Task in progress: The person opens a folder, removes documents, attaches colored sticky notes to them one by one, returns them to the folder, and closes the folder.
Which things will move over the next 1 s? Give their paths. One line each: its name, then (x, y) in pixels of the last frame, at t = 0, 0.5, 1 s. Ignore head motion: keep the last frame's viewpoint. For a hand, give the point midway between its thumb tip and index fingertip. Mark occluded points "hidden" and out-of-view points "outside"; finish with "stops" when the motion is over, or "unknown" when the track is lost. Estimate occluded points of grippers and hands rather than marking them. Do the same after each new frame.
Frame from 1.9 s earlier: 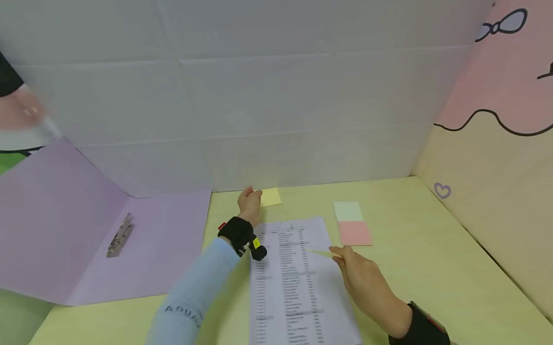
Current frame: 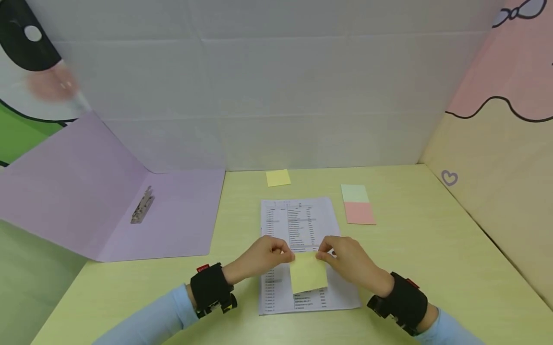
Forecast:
single yellow sticky note: (308, 272) (302, 253) (297, 245)
left hand: (286, 257) (278, 240) (275, 235)
right hand: (310, 254) (305, 238) (300, 234)

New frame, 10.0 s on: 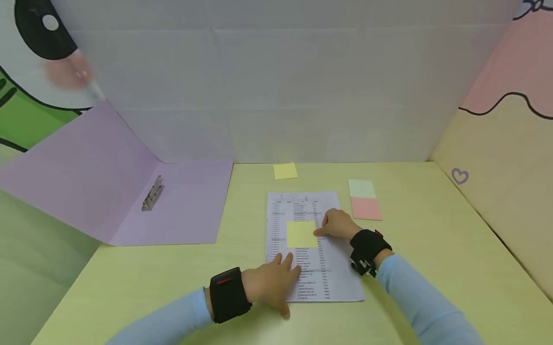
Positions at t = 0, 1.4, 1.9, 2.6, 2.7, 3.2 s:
printed document sheet: (308, 245) (307, 236) (307, 231) (307, 233) (307, 232) (306, 225)
left hand: (288, 288) (281, 266) (279, 264) (287, 271) (292, 266) (297, 259)
right hand: (313, 230) (339, 253) (339, 261) stops

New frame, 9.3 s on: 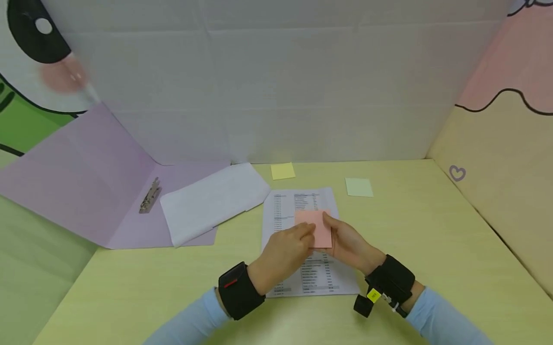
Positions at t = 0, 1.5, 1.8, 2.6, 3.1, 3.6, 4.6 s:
pink sticky note pad: (314, 229) (313, 233) (309, 234) (311, 239) stops
left hand: (304, 245) (299, 242) (298, 237) (305, 242) (301, 240) (298, 237) (292, 232)
right hand: (309, 210) (309, 216) (305, 230) (305, 228) (304, 229) (304, 232) (306, 238)

